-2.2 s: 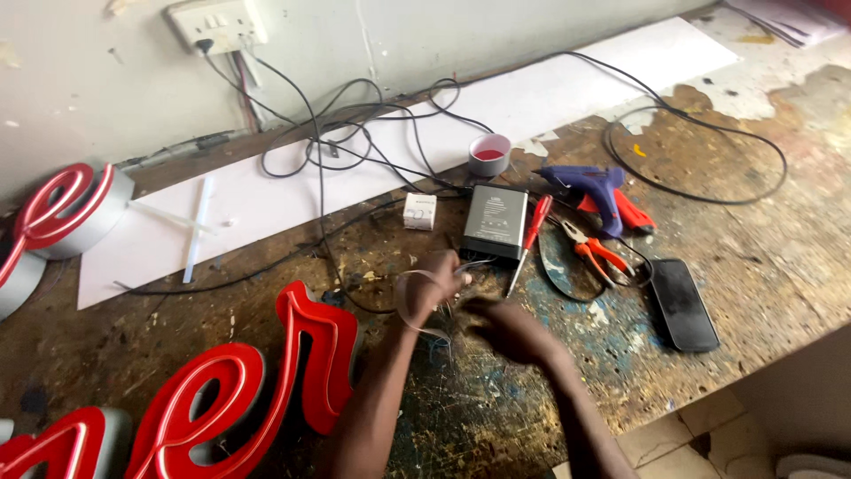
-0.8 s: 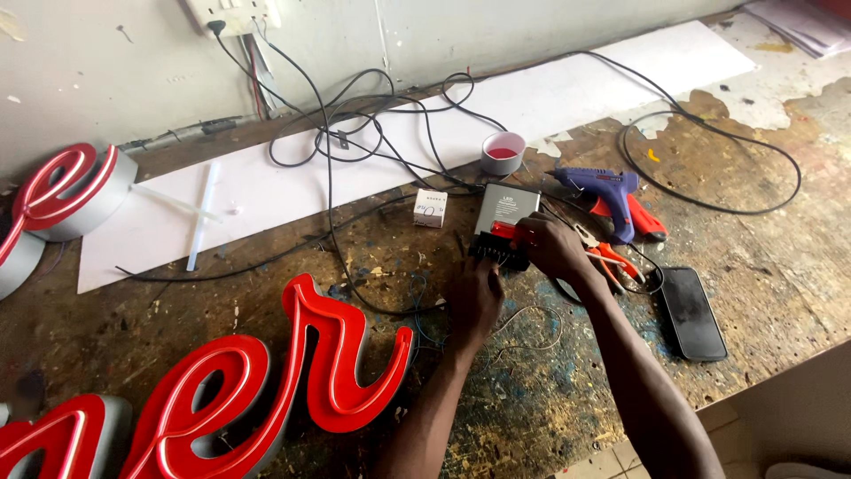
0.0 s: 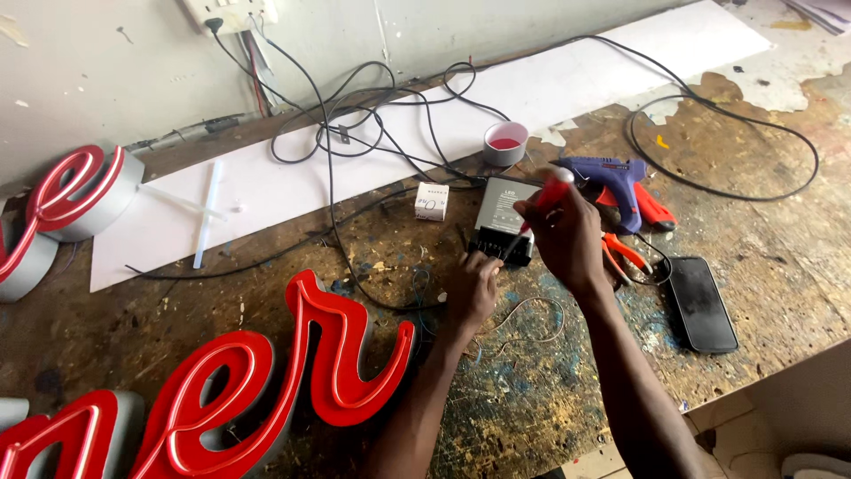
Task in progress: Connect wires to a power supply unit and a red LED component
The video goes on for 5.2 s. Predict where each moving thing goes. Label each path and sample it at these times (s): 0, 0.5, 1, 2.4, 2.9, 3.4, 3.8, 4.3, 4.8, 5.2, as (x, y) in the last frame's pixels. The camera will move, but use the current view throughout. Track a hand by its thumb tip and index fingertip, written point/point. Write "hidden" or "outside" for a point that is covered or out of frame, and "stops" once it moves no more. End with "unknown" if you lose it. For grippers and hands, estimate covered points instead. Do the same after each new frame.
right hand: (514, 205)/(527, 201) (517, 208)/(552, 162) (527, 190)/(545, 158) (548, 210)/(547, 187) (545, 207)/(550, 183) (518, 187)/(529, 168) (518, 184)/(540, 162) (554, 195)/(546, 178) (542, 192)/(528, 181) (533, 194)/(525, 170)

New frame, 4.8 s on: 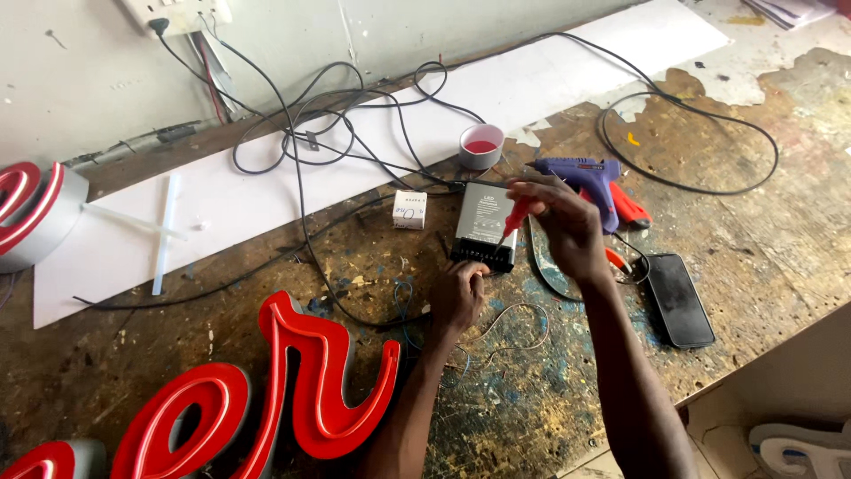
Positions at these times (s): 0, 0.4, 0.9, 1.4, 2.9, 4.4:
red-handled screwdriver: (512, 222) (507, 220) (511, 229) (510, 229) (487, 218) (499, 244)
thin beige wire: (525, 305) (522, 308) (523, 306) (524, 304) (521, 306) (526, 322)
right hand: (532, 203)/(515, 191) (523, 206)/(512, 180) (509, 220)/(526, 191) (511, 220)/(525, 195) (493, 193)/(481, 186) (481, 263)/(475, 243)

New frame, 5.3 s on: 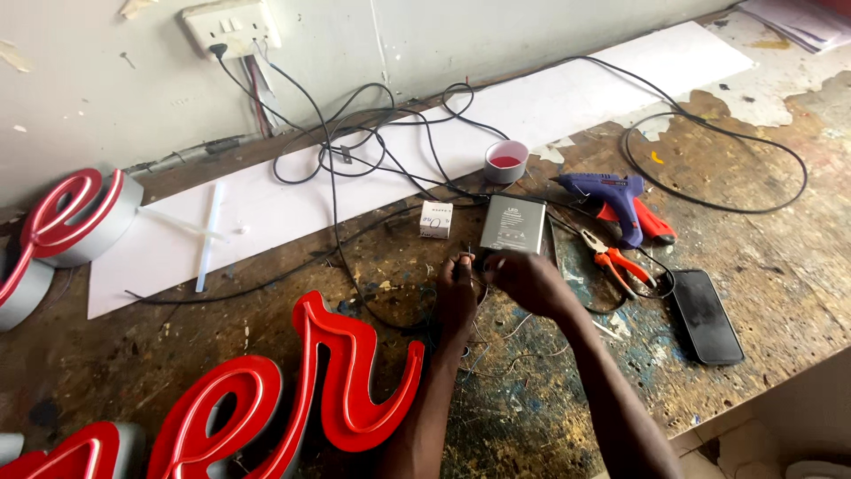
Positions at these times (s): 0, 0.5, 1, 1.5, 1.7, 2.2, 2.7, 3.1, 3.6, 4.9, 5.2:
red-handled screwdriver: (565, 309) (567, 295) (554, 309) (553, 340) (549, 341) (571, 294) (600, 302) stops
thin blue wire: (469, 273) (467, 271) (475, 348) (475, 361) (461, 356) (460, 356) (463, 346) (524, 299) (629, 227) (546, 278) (539, 282)
thin beige wire: (532, 315) (532, 315) (532, 315) (532, 315) (532, 315) (532, 315) (532, 315) (540, 286) (630, 233) (555, 279) (551, 268)
left hand: (466, 260)/(474, 259) (457, 258)/(465, 256) (472, 252)/(479, 252) (486, 250)/(485, 241) (452, 285)/(451, 273) (456, 321)/(464, 299) (459, 301)/(464, 278) (453, 296)/(456, 285) (528, 297)/(536, 281) (524, 296)/(521, 328) (519, 298)/(511, 329)
right hand: (498, 275)/(486, 262) (519, 274)/(512, 259) (506, 305)/(499, 282) (494, 294)/(485, 290) (502, 314)/(497, 303) (534, 292)/(517, 289) (484, 339)/(475, 325) (571, 259)/(567, 258) (696, 158)/(696, 135) (559, 252)/(548, 262) (566, 238)/(558, 244)

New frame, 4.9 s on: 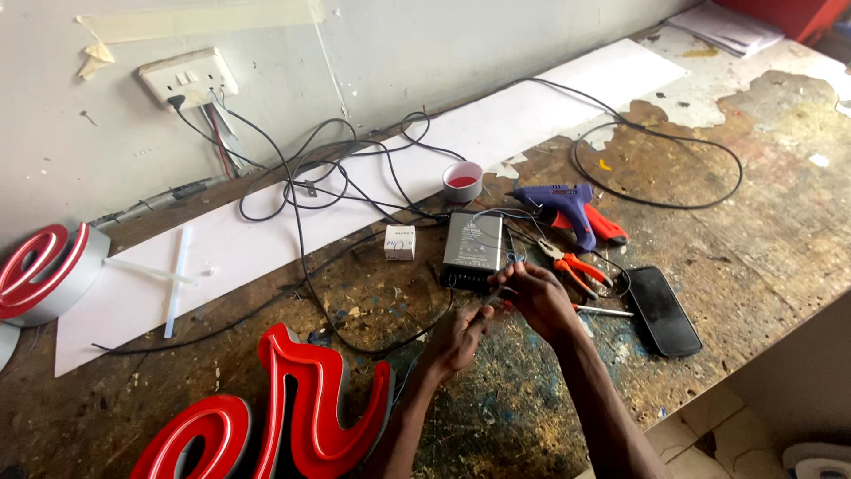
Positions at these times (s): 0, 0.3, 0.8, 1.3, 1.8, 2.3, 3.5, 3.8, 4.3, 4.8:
thin blue wire: (499, 289) (492, 293) (501, 276) (507, 265) (524, 276) (542, 246) (533, 327) (509, 342) (497, 346) (484, 349)
thin beige wire: (505, 289) (501, 280) (519, 250) (544, 250) (587, 233) (565, 222) (510, 234) (512, 230) (498, 249) (489, 286)
left hand: (486, 309)/(486, 340) (481, 311)/(477, 342) (463, 314)/(472, 337) (424, 287)/(440, 301) (484, 262)/(485, 246) (572, 267)/(570, 271) (557, 266)/(556, 257) (544, 261)/(547, 259) (529, 276)/(530, 275) (485, 283)/(486, 285)
right hand: (517, 263)/(508, 274) (523, 249)/(515, 256) (577, 208)/(571, 210) (629, 233)/(617, 236) (649, 253)/(640, 253) (606, 244)/(595, 246) (564, 283)/(556, 269) (543, 295)/(533, 287) (524, 291)/(519, 290) (495, 303)/(494, 300)

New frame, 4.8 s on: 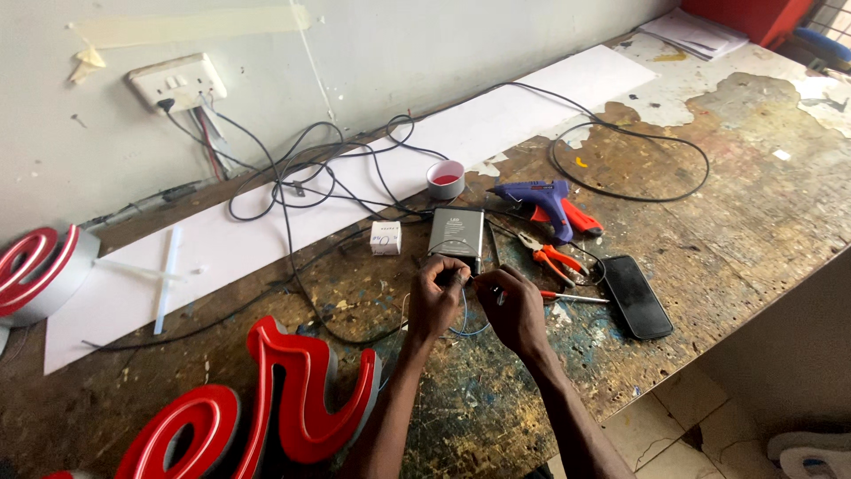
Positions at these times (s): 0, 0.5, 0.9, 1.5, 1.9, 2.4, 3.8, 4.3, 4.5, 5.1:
thin blue wire: (465, 330) (437, 338) (414, 340) (411, 341) (435, 290) (418, 314) (423, 318) (421, 337) (409, 352) (322, 440)
thin beige wire: (452, 243) (450, 243) (443, 244) (440, 244) (454, 283) (445, 299) (437, 321) (438, 353) (416, 366) (351, 396)
left hand: (466, 268)/(467, 270) (440, 279)/(443, 281) (401, 269)/(408, 267) (407, 285)/(403, 283) (378, 302)/(377, 305) (333, 311)/(333, 318) (321, 325)/(321, 328) (298, 343)/(299, 342) (248, 377)/(256, 373) outside
right hand: (475, 286)/(474, 283) (452, 288)/(461, 293) (420, 288)/(423, 290) (404, 303)/(397, 301) (379, 313)/(392, 319) (333, 329)/(323, 325) (330, 344)/(334, 344) (316, 360)/(327, 355) (292, 385)/(306, 376) outside

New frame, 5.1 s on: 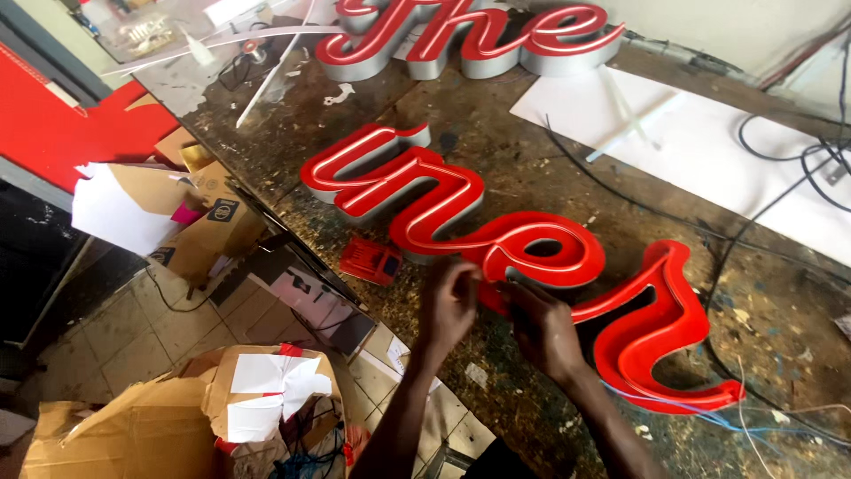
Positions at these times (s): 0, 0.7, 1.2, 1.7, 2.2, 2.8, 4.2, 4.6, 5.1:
red battery pack: (371, 259) (396, 264) (543, 303) (760, 446) outside outside outside stops
thin blue wire: (665, 402) (645, 395) (699, 420) outside (841, 472) outside outside outside outside
thin beige wire: (747, 426) (737, 411) (775, 461) outside outside outside outside outside outside
left hand: (480, 273)/(482, 273) (417, 268)/(383, 239) (558, 336)/(549, 273) outside/(821, 443) outside outside outside outside outside
right hand: (512, 307)/(494, 285) (478, 288)/(469, 282) (584, 304)/(571, 299) outside outside outside outside outside outside

